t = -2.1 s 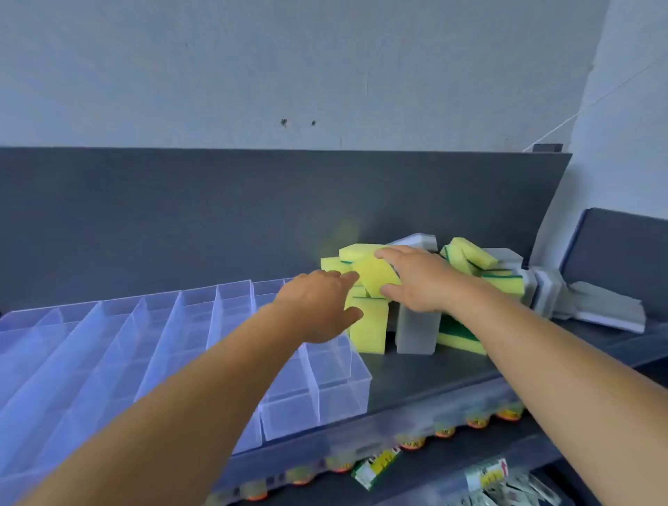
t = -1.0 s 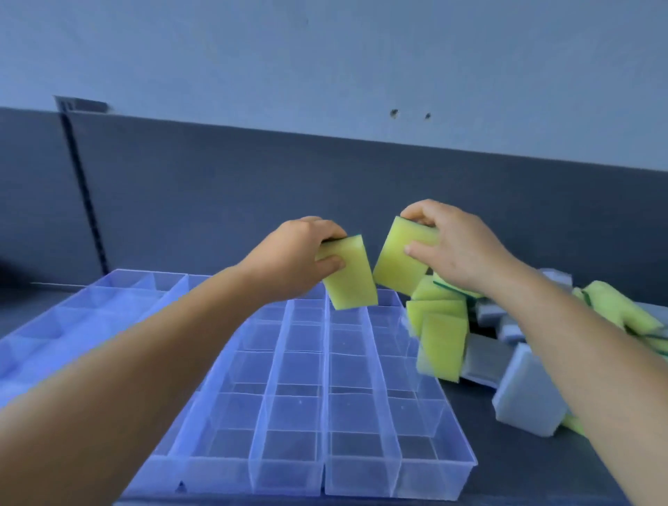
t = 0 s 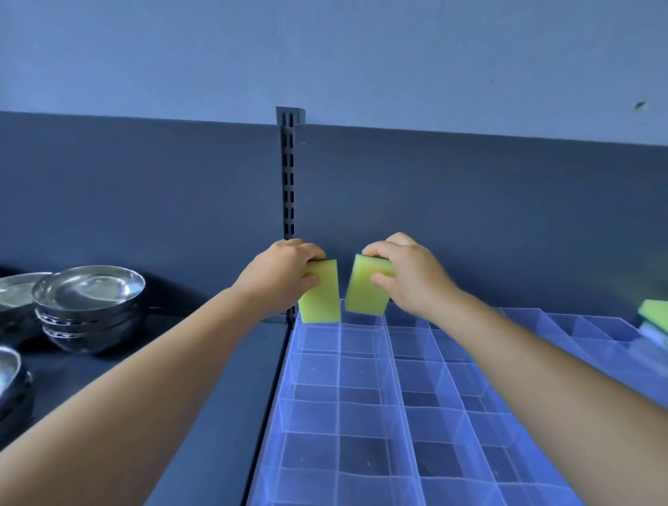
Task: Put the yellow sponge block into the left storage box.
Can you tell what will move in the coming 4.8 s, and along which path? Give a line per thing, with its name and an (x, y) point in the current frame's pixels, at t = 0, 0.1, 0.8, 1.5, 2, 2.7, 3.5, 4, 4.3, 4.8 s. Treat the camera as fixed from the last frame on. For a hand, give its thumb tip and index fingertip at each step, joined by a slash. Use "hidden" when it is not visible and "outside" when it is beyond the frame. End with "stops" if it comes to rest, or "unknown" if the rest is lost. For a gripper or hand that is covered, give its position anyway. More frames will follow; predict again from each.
yellow sponge with green backing: (319, 291) (320, 287) (323, 308) (327, 298) stops
yellow sponge with green backing: (369, 285) (366, 288) (357, 310) (351, 297) stops
left hand: (314, 270)/(324, 253) (315, 266)/(325, 250) (325, 289)/(323, 280) (453, 298)/(452, 264) (651, 329)/(631, 294) outside outside outside outside outside
right hand: (375, 271)/(362, 252) (371, 274)/(358, 255) (371, 293)/(363, 288) (475, 314)/(481, 273) outside outside outside outside outside outside

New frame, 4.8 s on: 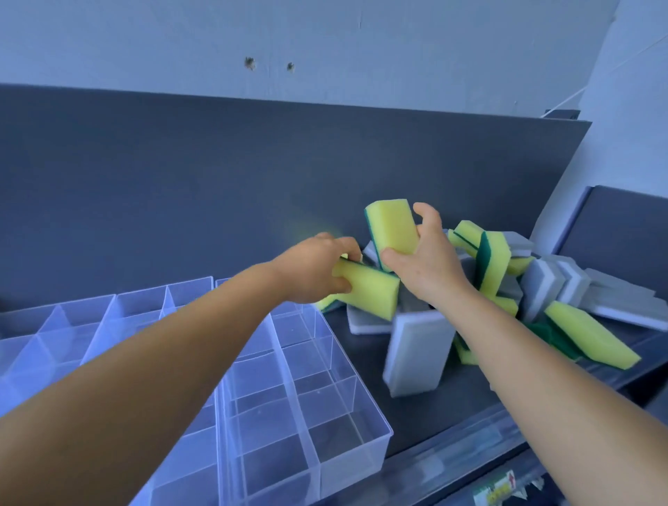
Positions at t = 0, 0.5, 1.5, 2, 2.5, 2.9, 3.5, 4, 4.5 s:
yellow sponge with green backing: (366, 289) (238, 251) outside outside outside outside stops
yellow sponge with green backing: (392, 231) (285, 203) outside outside outside stops
left hand: (350, 285)/(358, 258) (220, 248)/(224, 219) outside outside outside outside (192, 302)/(201, 261) (305, 270)/(308, 247) (309, 257)/(316, 253)
right hand: (384, 248)/(414, 202) (275, 231)/(308, 152) outside outside outside outside (234, 303)/(253, 260) (337, 286)/(322, 259) (346, 286)/(328, 275)

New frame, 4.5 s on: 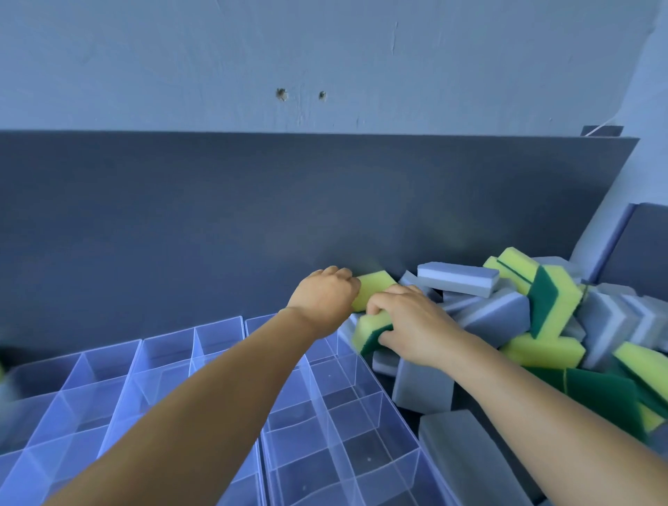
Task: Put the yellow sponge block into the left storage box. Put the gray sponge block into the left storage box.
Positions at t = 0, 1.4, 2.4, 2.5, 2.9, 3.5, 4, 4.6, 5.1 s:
yellow sponge with green backing: (372, 289) outside outside outside outside outside outside outside hidden
yellow sponge with green backing: (373, 332) outside outside outside outside outside outside stops
left hand: (344, 293)/(350, 288) outside outside outside outside outside outside (231, 430)/(232, 361) (414, 387)/(410, 324)
right hand: (389, 327)/(368, 315) outside outside outside outside outside outside (263, 432)/(288, 350) (445, 420)/(445, 352)

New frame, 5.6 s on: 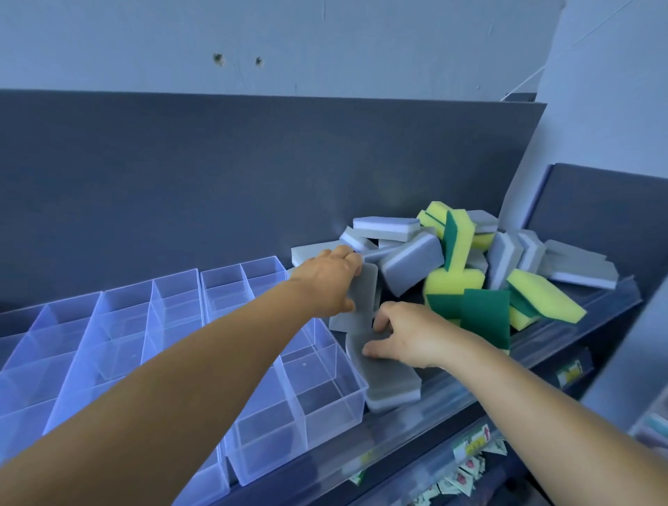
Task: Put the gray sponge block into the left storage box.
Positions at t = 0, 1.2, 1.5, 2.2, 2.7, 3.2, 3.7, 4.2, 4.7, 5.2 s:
gray sponge block: (356, 299) (326, 266) (266, 250) outside outside outside outside outside hidden hidden
gray sponge block: (384, 370) (396, 359) (346, 278) (59, 265) (47, 282) (59, 300) (64, 292) stops
left hand: (354, 303)/(354, 267) (318, 262)/(314, 224) (258, 242)/(260, 204) outside outside outside (45, 289)/(50, 259) (235, 267)/(236, 230) (362, 260)/(363, 219) (390, 251)/(398, 225)
right hand: (360, 347)/(377, 330) (386, 332)/(384, 312) (345, 249)/(337, 230) (80, 242)/(61, 220) (60, 258)/(40, 247) (69, 277)/(53, 269) (90, 291)/(98, 254) (258, 273)/(265, 233) (397, 244)/(395, 210) (417, 256)/(410, 234)

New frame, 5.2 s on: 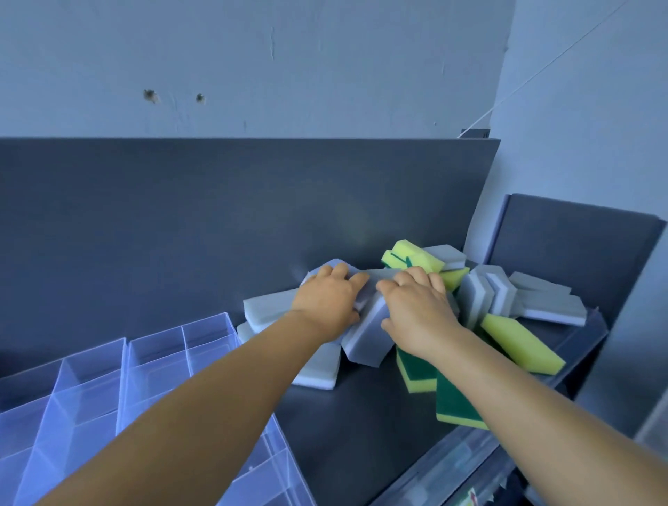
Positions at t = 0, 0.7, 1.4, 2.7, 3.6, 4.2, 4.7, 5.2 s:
gray sponge block: (339, 273) (354, 280) (355, 286) outside outside outside outside outside
gray sponge block: (368, 332) (379, 324) (404, 308) outside outside outside outside outside
left hand: (355, 303)/(362, 271) (333, 289)/(340, 284) (344, 295)/(367, 254) outside outside outside outside (126, 373)/(128, 326)
right hand: (385, 308)/(376, 283) (384, 308)/(376, 280) (414, 294)/(412, 258) outside outside outside outside (167, 369)/(187, 306)

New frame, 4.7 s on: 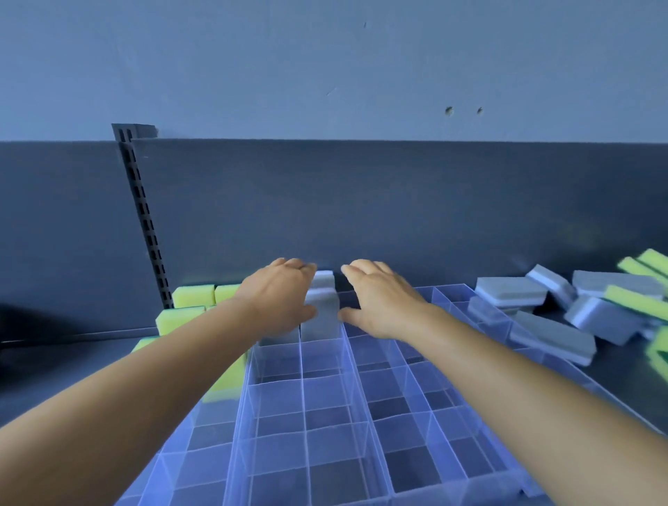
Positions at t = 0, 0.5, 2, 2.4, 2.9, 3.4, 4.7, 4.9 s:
gray sponge block: (552, 337) hidden (569, 278) (503, 278) (375, 285) (273, 324) (284, 352) hidden
gray sponge block: (605, 318) (605, 318) (597, 274) (543, 264) (409, 287) (336, 308) (328, 348) (328, 348)
left hand: (316, 301)/(311, 270) (462, 298)/(448, 270) (543, 300)/(539, 258) (465, 295)/(477, 256) (363, 301)/(356, 232) (268, 312)/(277, 255) (298, 337)/(299, 280) (353, 317)/(346, 262)
right hand: (337, 306)/(343, 267) (485, 304)/(485, 265) (583, 271)/(605, 261) (522, 252)/(558, 251) (405, 261)/(410, 260) (341, 291)/(336, 269) (336, 336)/(344, 294) (377, 325)/(385, 278)

